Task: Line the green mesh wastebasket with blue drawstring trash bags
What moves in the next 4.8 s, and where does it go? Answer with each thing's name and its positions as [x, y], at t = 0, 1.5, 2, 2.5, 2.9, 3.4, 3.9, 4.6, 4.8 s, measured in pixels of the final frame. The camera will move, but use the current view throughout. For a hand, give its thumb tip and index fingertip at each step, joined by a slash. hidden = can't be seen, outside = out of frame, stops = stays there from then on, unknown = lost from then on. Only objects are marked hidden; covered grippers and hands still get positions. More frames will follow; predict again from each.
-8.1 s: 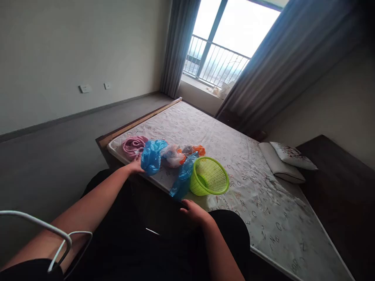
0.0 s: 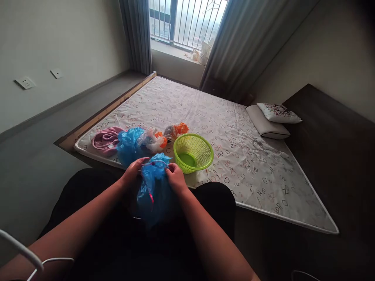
blue drawstring trash bag: [155, 187] [219, 140] [215, 141] [205, 149] [201, 146] [191, 149] [191, 154] [192, 161] [191, 165]
right hand: [164, 168]/[165, 168] [249, 132]/[250, 136] [251, 134]/[250, 138] [216, 156]/[217, 158] [231, 149]/[228, 148] [218, 146]/[219, 148] [217, 153]/[215, 151] [214, 153]/[211, 148] [207, 156]/[206, 152]

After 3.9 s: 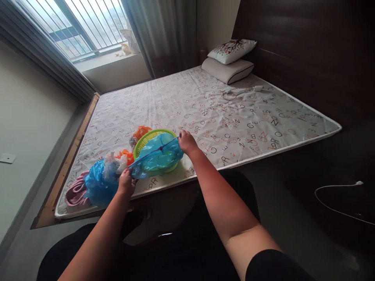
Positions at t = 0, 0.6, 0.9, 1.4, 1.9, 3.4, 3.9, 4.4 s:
green mesh wastebasket: [156, 151] [156, 151] [157, 161] [162, 169] [159, 175] [159, 172] stops
blue drawstring trash bag: [156, 156] [160, 162] [160, 167] [163, 169] [160, 175] [159, 171] [160, 170] [162, 169]
right hand: [179, 138]/[178, 137] [176, 140]/[172, 137] [169, 149]/[168, 145] [169, 136]/[169, 136] [158, 143]/[162, 146] [161, 143]/[163, 146] [167, 141]/[169, 143] [174, 137]/[173, 146]

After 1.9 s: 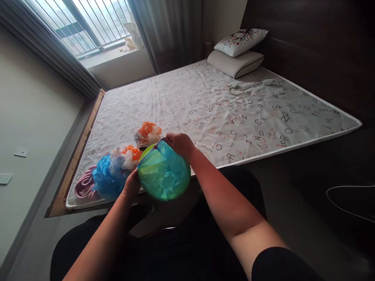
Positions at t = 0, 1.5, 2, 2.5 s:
left hand: [142, 167]/[143, 166] [142, 156]/[142, 154] [147, 155]/[145, 154] [149, 170]/[146, 167]
right hand: [162, 139]/[166, 142] [165, 138]/[167, 142] [171, 137]/[173, 139] [178, 132]/[177, 142]

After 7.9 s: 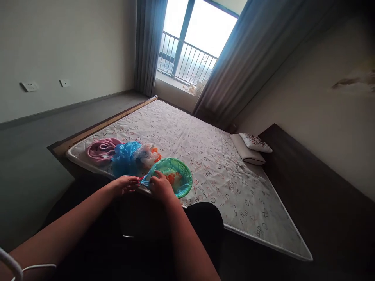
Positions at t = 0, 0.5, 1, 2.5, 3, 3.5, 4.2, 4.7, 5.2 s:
green mesh wastebasket: [172, 178] [172, 178] [169, 177] [206, 182] stops
blue drawstring trash bag: [169, 177] [170, 175] [168, 175] [171, 176] [193, 174] [187, 167] [198, 176] [194, 180] [199, 180]
left hand: [142, 179]/[140, 177] [152, 165]/[150, 159] [161, 163]/[161, 160] [181, 174]/[173, 174] unknown
right hand: [152, 185]/[149, 182] [149, 179]/[147, 173] [183, 170]/[180, 169] [187, 173]/[188, 173] [224, 169]/[225, 169] [231, 163]/[233, 161] [195, 165]/[198, 154] [211, 156]/[203, 164] [238, 159]/[228, 163]

